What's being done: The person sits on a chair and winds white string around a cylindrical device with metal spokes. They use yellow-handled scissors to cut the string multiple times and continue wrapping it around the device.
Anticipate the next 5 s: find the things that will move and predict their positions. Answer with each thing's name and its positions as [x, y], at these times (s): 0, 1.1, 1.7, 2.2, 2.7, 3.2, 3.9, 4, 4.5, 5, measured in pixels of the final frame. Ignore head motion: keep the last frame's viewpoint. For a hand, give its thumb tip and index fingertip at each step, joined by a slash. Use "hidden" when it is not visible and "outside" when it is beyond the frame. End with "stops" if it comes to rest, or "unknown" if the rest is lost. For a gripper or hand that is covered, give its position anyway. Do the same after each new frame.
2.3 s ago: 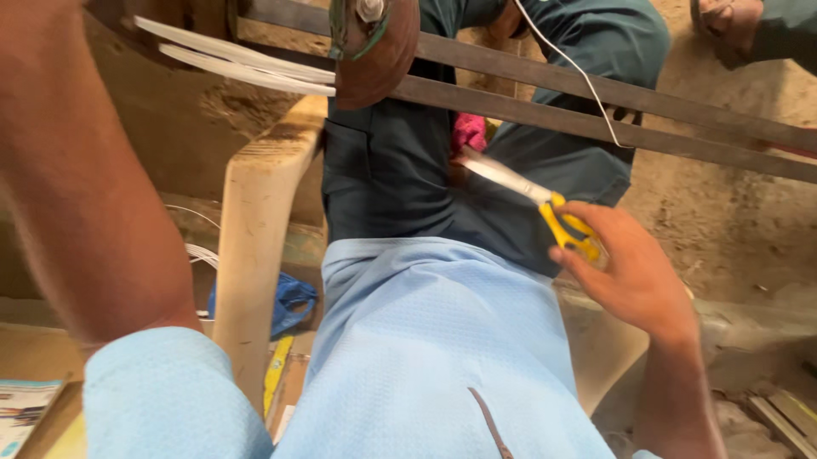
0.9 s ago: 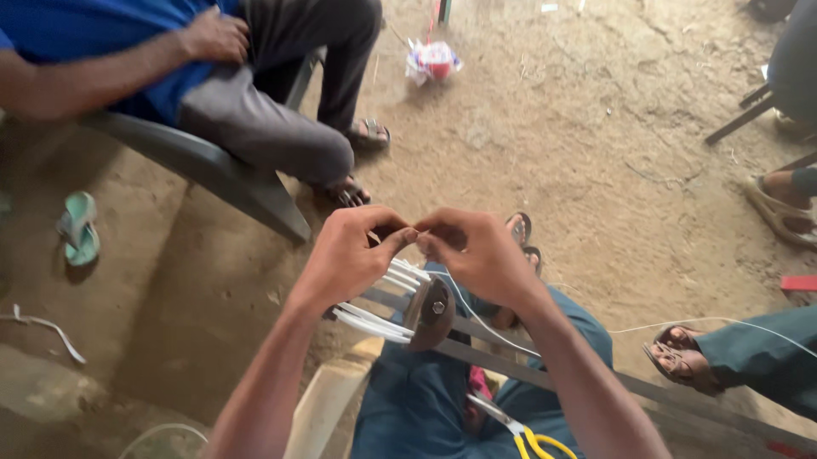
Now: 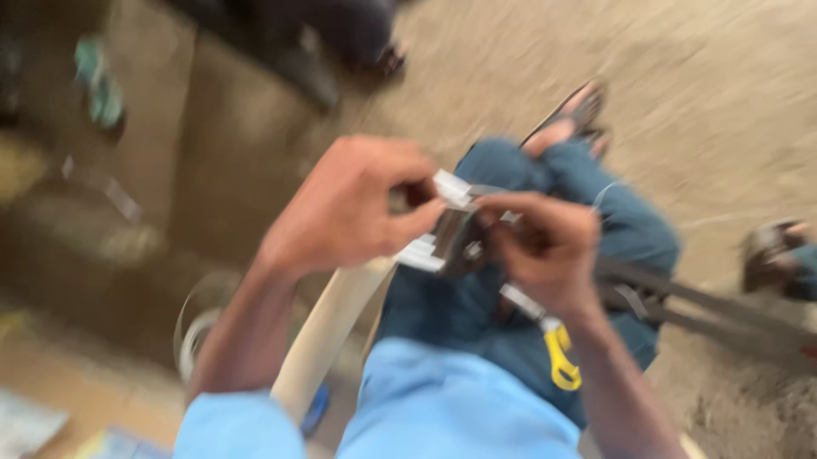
metal winding frame with white coils: [434, 229] [409, 231] [408, 233] [413, 255] [419, 259] [422, 260] [420, 254] stops
long white string: [492, 191] [468, 186] [445, 208] [435, 201] [440, 206] [438, 204] [437, 187] [438, 184] [422, 188] [414, 176]
left hand: [435, 206]/[428, 196] [425, 254]/[421, 236] [418, 238]/[430, 208] [404, 223]/[417, 203] [413, 240]/[440, 229] [414, 246]/[435, 235] [413, 205]/[410, 199] [415, 202]/[408, 196] [408, 189]/[395, 180] [407, 189]/[395, 179]
right hand: [488, 217]/[487, 202] [450, 215]/[445, 204] [442, 234]/[437, 239] [443, 240]/[442, 250] [443, 233]/[436, 256] [440, 230]/[442, 253] [437, 225]/[434, 207] [437, 225]/[432, 209] [434, 231]/[426, 216] [426, 238]/[415, 218]

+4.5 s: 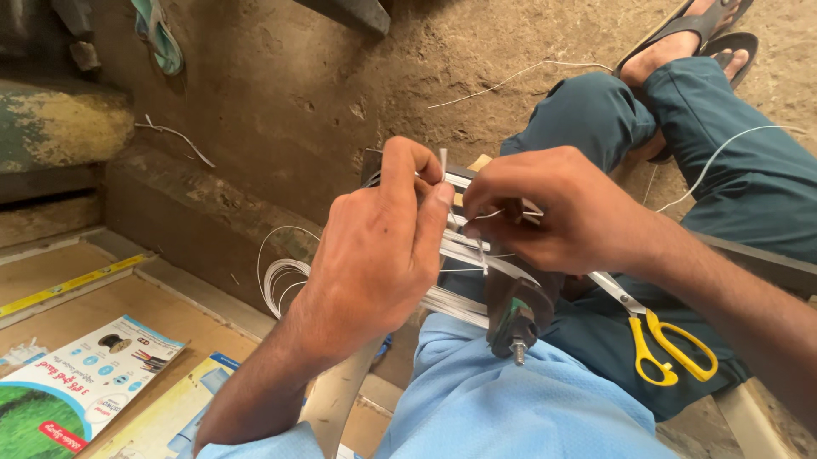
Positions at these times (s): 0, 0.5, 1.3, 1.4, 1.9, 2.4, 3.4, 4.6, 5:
metal winding frame with white coils: [460, 258] [460, 257] [452, 258] [451, 257] [453, 254] [454, 256] [453, 256] [447, 291] [452, 293]
long white string: [460, 214] [448, 194] [442, 198] [438, 194] [478, 226] [486, 229] [486, 219] [675, 252] [714, 258]
left hand: [446, 190]/[428, 175] [444, 189]/[428, 173] [439, 192]/[419, 176] [439, 196]/[420, 172] [436, 237]/[451, 221] [434, 252]/[465, 242] [434, 245]/[444, 225] [413, 230]/[433, 197] [433, 240]/[427, 219]
right hand: [483, 231]/[472, 214] [473, 236]/[458, 214] [468, 241]/[451, 213] [461, 231]/[459, 211] [481, 213]/[466, 245] [491, 209]/[468, 244] [493, 209]/[469, 211] [442, 228]/[438, 215] [452, 242]/[460, 225]

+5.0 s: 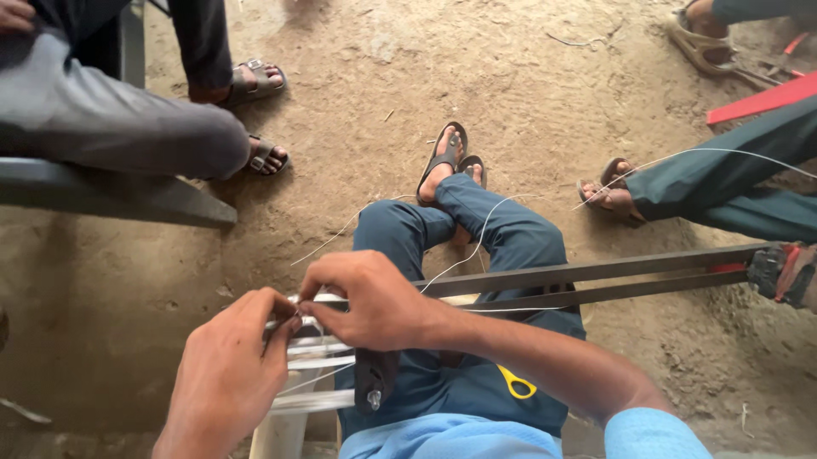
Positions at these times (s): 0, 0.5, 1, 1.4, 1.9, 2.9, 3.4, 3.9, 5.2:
metal winding frame with white coils: [322, 354] [316, 337] [313, 340] stops
long white string: [466, 259] [440, 237] [416, 220] [428, 220] [429, 225] [381, 227] stops
left hand: [295, 321]/[287, 307] [285, 299]/[276, 297] [305, 299]/[282, 288] [280, 289]/[267, 291] [263, 292]/[248, 294] [266, 291]/[253, 294] [280, 303]/[269, 293] [285, 305]/[275, 301] [283, 303]/[274, 308]
right hand: [305, 310]/[307, 296] [331, 293]/[313, 278] [317, 277]/[320, 285] [336, 278]/[317, 277] [372, 300]/[338, 297] [326, 301]/[305, 302] [311, 288]/[315, 293] [314, 295]/[317, 295] [315, 291]/[306, 282]

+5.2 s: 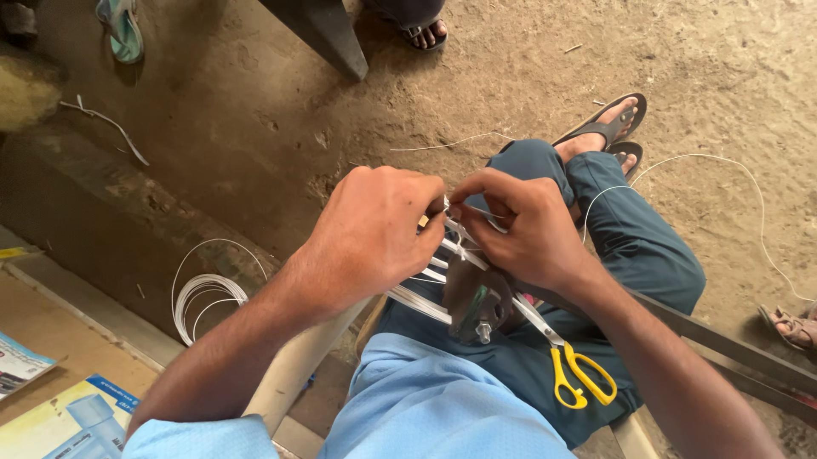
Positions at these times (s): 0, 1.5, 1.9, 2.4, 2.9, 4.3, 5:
yellow-handled scissors: [560, 346] [560, 346] [560, 346] [560, 346] [560, 346] [568, 335] [604, 384]
metal winding frame with white coils: [440, 261] [444, 260] [440, 258] [439, 265] [433, 268] [469, 245] [445, 259]
long white string: [597, 195] [599, 193] [603, 184] [599, 185] [515, 218] [540, 231] [527, 224]
left hand: [443, 214]/[429, 212] [437, 219]/[428, 213] [453, 206]/[457, 161] [438, 217]/[454, 193] [447, 189]/[443, 187] [472, 185]/[449, 181] [466, 190]/[438, 185]
right hand: [463, 214]/[459, 200] [479, 189]/[481, 190] [496, 180]/[492, 180] [463, 214]/[442, 203] [470, 231]/[452, 202] [564, 384]/[575, 349] [619, 421]/[635, 379]

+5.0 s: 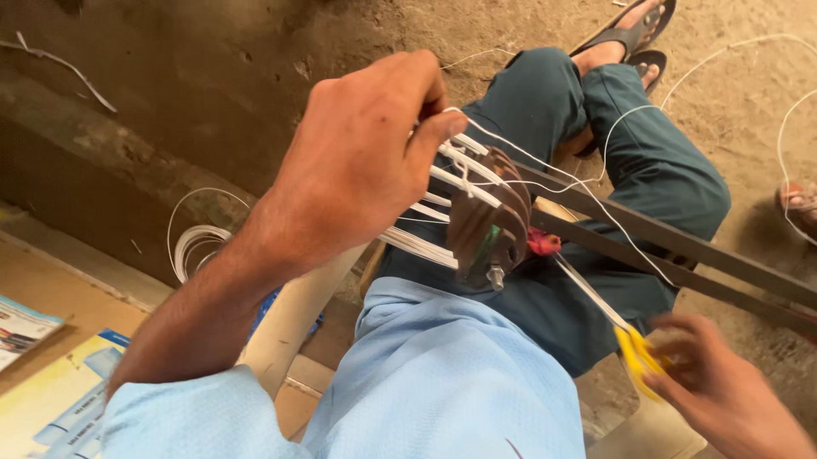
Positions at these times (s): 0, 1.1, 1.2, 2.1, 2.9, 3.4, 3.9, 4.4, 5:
yellow-handled scissors: [619, 326] [548, 197] [535, 193] [640, 240] [551, 286] [547, 288] [566, 327] stops
metal winding frame with white coils: [440, 204] [448, 198] [446, 199] [455, 192] [410, 155] [391, 158] [436, 218] [462, 219] [514, 212]
long white string: [536, 159] [511, 150] [508, 154] [501, 137] [552, 166] [552, 166] [497, 187] hidden hidden
left hand: [462, 116]/[426, 112] [471, 116]/[445, 104] [470, 120]/[445, 108] [469, 137]/[451, 115] [393, 121]/[400, 90] [388, 139]/[376, 117] [425, 179]/[446, 164] [461, 194]/[476, 174] [466, 188]/[493, 165]
right hand: [634, 362]/[652, 319] [598, 288]/[575, 172] [581, 287]/[566, 177] [682, 338]/[675, 251] [554, 330]/[555, 310] [551, 338]/[555, 317] [585, 267]/[587, 194] [524, 217]/[513, 181] [516, 198]/[509, 69]

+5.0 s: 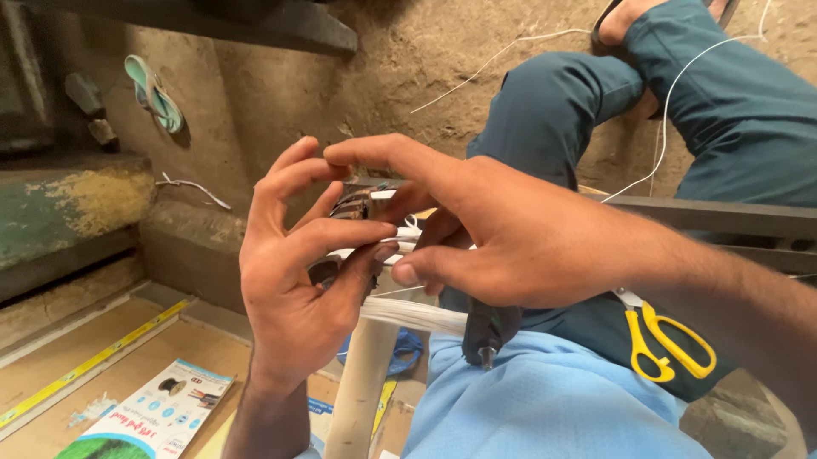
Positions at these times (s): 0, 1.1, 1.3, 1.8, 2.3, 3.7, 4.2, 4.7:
metal winding frame with white coils: [415, 268] [419, 262] [418, 264] [423, 281] [430, 288] [438, 256] [431, 264] [437, 275]
left hand: [382, 246]/[381, 225] [397, 252]/[393, 233] [399, 253]/[396, 238] [415, 221]/[436, 215] [415, 239]/[454, 223] [429, 181]/[441, 167] [427, 200]/[442, 194] [422, 122]/[461, 188]
right hand: [393, 264]/[327, 148] [452, 194]/[447, 183] [445, 200]/[444, 203] [453, 219]/[449, 221] [467, 217]/[457, 224] [456, 186]/[460, 171] [444, 201]/[438, 181] [449, 226]/[416, 210]

